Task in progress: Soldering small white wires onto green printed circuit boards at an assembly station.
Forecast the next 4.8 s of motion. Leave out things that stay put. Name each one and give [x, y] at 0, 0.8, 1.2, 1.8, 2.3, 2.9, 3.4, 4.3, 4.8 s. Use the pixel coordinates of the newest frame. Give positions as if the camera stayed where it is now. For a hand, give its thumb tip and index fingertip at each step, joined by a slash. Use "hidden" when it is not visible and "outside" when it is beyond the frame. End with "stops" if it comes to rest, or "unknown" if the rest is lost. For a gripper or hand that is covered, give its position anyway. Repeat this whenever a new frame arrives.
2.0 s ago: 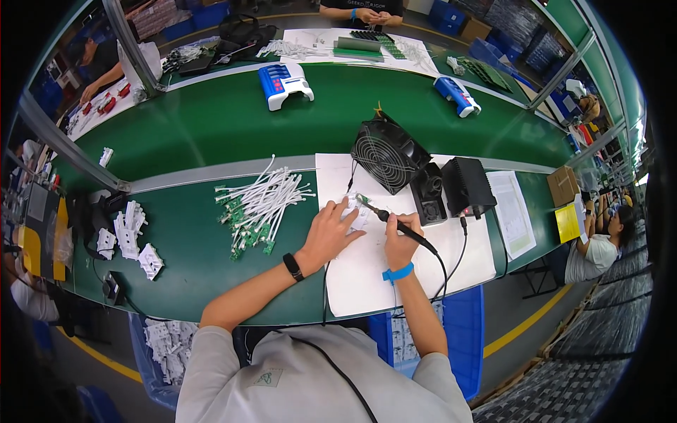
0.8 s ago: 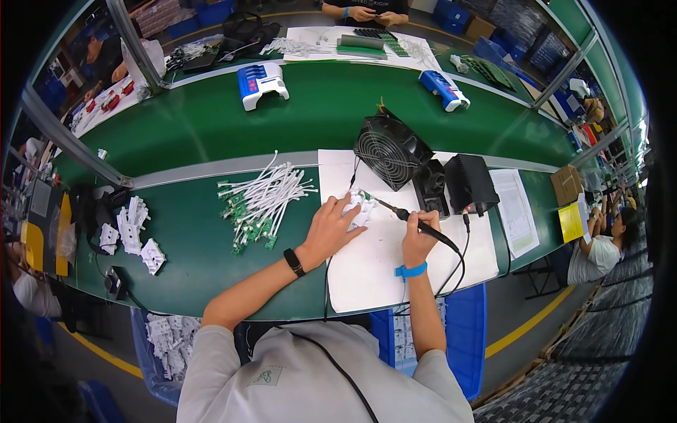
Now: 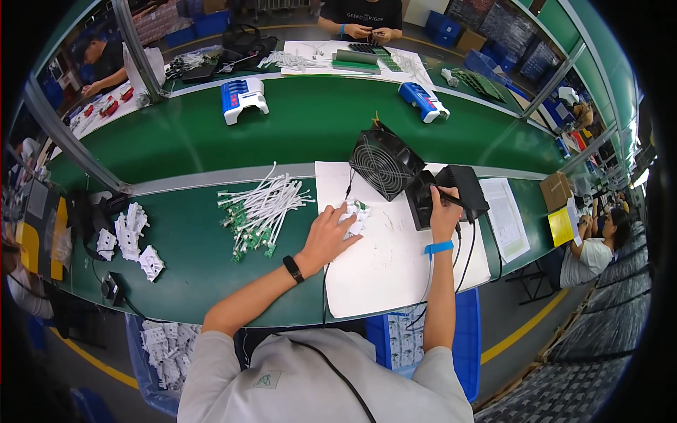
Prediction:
white plastic housing with wired board: [354, 218] [222, 140] [138, 161] stops
white plastic housing: [151, 263] [151, 263] [154, 262] [159, 261] [187, 256] [202, 255] [212, 252] [224, 252] [239, 252]
small green circuit board with white wire: hidden hidden hidden [212, 151] [224, 172] [218, 239] [229, 238] [241, 238] [251, 239]
left hand: [357, 236]/[352, 215] [249, 146]/[231, 129] [164, 244]/[150, 228] [174, 275]/[157, 259] [195, 266]/[174, 247] [214, 262]/[192, 236] [223, 261]/[203, 235] [231, 260]/[217, 236] [246, 252]/[234, 233]
right hand: [433, 186]/[437, 191] [353, 235]/[355, 227] [231, 201]/[233, 193] [215, 154]/[217, 152] [228, 177]/[230, 177] [223, 242]/[227, 242] [232, 242]/[235, 244] [247, 243]/[248, 246] [256, 248]/[254, 242]

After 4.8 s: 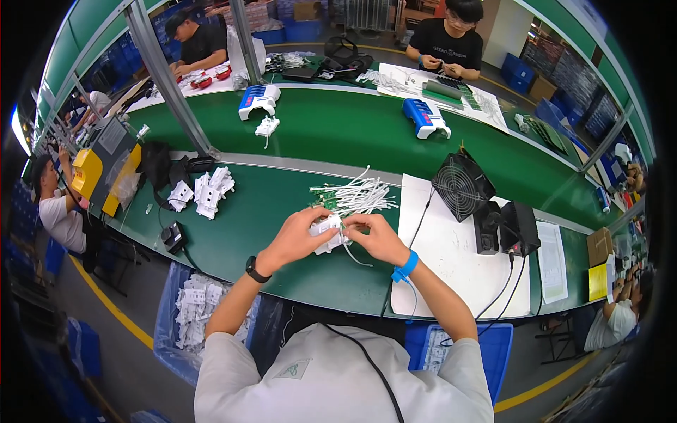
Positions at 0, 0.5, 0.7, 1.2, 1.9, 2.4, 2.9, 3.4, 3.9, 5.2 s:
black soldering iron: [499, 222] [499, 222] [499, 222] [499, 222] [504, 227] [481, 246] [471, 244] [471, 244] [474, 244] [467, 249]
white plastic housing: [329, 232] [389, 194] [421, 199] [425, 227] [418, 224] [432, 230] [431, 230] hidden hidden [429, 229]
small green circuit board with white wire: [342, 224] [399, 195] [431, 200] [436, 220] [425, 221] [437, 231] [437, 232] hidden hidden [435, 233]
left hand: [335, 234]/[328, 215] [396, 197]/[392, 187] [425, 198]/[420, 191] [430, 220]/[431, 202] [423, 219]/[422, 205] [436, 230]/[441, 213] [427, 241]/[435, 229] unknown
right hand: [344, 233]/[342, 228] [409, 213]/[404, 209] [421, 223]/[419, 216] [444, 237]/[442, 231] [501, 223]/[503, 223] [484, 239]/[484, 241] [472, 237]/[473, 240] [473, 236]/[471, 241] [476, 235]/[473, 240] [467, 239]/[467, 246]

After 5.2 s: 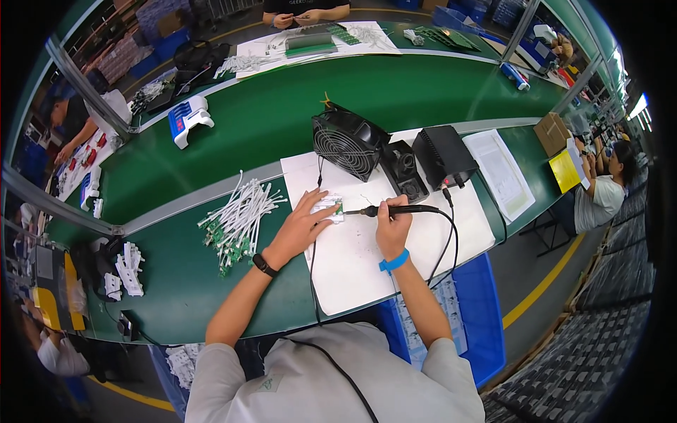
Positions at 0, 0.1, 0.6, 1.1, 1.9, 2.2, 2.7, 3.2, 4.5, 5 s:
black soldering iron: [385, 210] [385, 211] [396, 203] [380, 208] [379, 209] [391, 208] [386, 209] [401, 208] [420, 160] [415, 157]
white plastic housing: [329, 209] [329, 209] [331, 209] [325, 209] [317, 210] [317, 210] [315, 209] [318, 210] [301, 229] [161, 188]
small green circuit board with white wire: [340, 208] [339, 208] [342, 196] [345, 193] [344, 194] [344, 193] [344, 194] [346, 195] [345, 195] hidden
left hand: [329, 222]/[337, 206] [330, 221]/[338, 207] [336, 222]/[335, 203] [342, 225]/[340, 206] [346, 225]/[342, 207] [345, 225]/[341, 207] [344, 224]/[341, 207] [344, 225]/[340, 207] [345, 223]/[340, 206] [227, 167]/[203, 146]
right hand: [379, 201]/[383, 207] [381, 201]/[383, 207] [391, 194]/[395, 201] [374, 200]/[382, 207] [375, 201]/[381, 207] [390, 198]/[397, 207] [385, 198]/[392, 207] [401, 196]/[407, 206] [409, 156]/[414, 153] [389, 204]/[388, 206]

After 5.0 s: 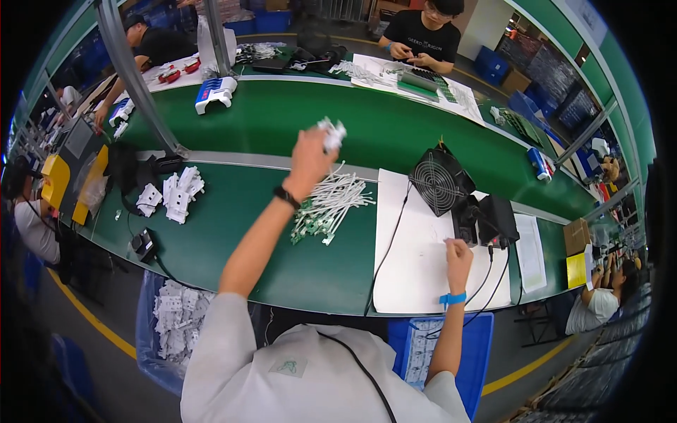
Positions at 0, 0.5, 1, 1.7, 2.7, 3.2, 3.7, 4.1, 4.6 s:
black soldering iron: [476, 211] [476, 211] [476, 211] [476, 211] [476, 211] [476, 211] [476, 211] [483, 222] [496, 237]
white plastic housing: [331, 134] [249, 103] stops
white plastic housing: hidden hidden [176, 194] [295, 208] [306, 215] [330, 216] [381, 212] [401, 230] [412, 216]
small green circuit board with white wire: hidden hidden [322, 159] [316, 183] [313, 197] [341, 200] [386, 206] [411, 226] [416, 216]
left hand: [339, 152]/[326, 124] [210, 186]/[181, 161] [190, 204]/[168, 182] [287, 184]/[311, 180] [299, 182]/[319, 197] [329, 196]/[335, 188] [383, 208]/[384, 190] [408, 226]/[409, 215] [415, 221]/[417, 197]
right hand: [446, 240]/[444, 242] [316, 187]/[320, 180] [323, 163]/[323, 160] [322, 185]/[324, 185] [318, 216]/[315, 200] [352, 207]/[354, 196] [392, 231]/[391, 224] [476, 217]/[480, 219] [495, 229]/[494, 232]

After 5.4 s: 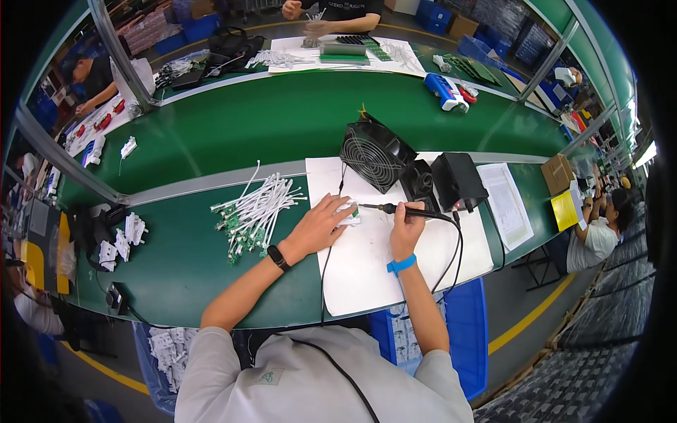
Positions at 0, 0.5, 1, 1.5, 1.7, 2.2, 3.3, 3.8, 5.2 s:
black soldering iron: [402, 210] [403, 205] [411, 210] [401, 212] [402, 212] [416, 210] [390, 217] [383, 218] [396, 222]
white plastic housing: [348, 213] [347, 211] [351, 211] [365, 210] [366, 208] [367, 210] [355, 207] [354, 206] [348, 205]
small green circuit board with white wire: [354, 211] [354, 211] [352, 210] [352, 212] [352, 211] [360, 203] stops
right hand: [400, 202]/[400, 206] [401, 196]/[401, 204] [409, 201]/[408, 207] [394, 204]/[397, 210] [395, 203]/[396, 210] [409, 203]/[410, 205] [386, 207]/[390, 219] [378, 207]/[386, 218] [396, 212]/[401, 224]

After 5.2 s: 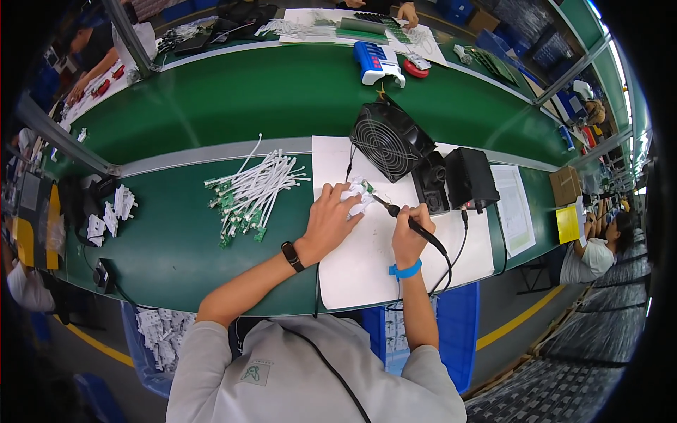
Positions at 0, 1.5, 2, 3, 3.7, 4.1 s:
black soldering iron: [404, 218] [442, 184] stops
white plastic housing: [358, 198] [254, 167] [114, 142] stops
white plastic housing: [123, 199] [123, 199] [123, 199] [120, 195] [182, 204] [207, 216]
small green circuit board with white wire: hidden hidden [245, 197] [251, 139] [214, 194] [225, 202]
left hand: [358, 214]/[357, 199] [306, 164]/[291, 136] [178, 157]/[151, 147] [121, 199]/[116, 189] [182, 209]/[181, 185] [205, 218]/[209, 195]
right hand: [404, 205]/[407, 218] [427, 212]/[425, 210] [249, 201]/[251, 196] [256, 144]/[251, 137] [217, 197]/[221, 197] [226, 203]/[225, 190]

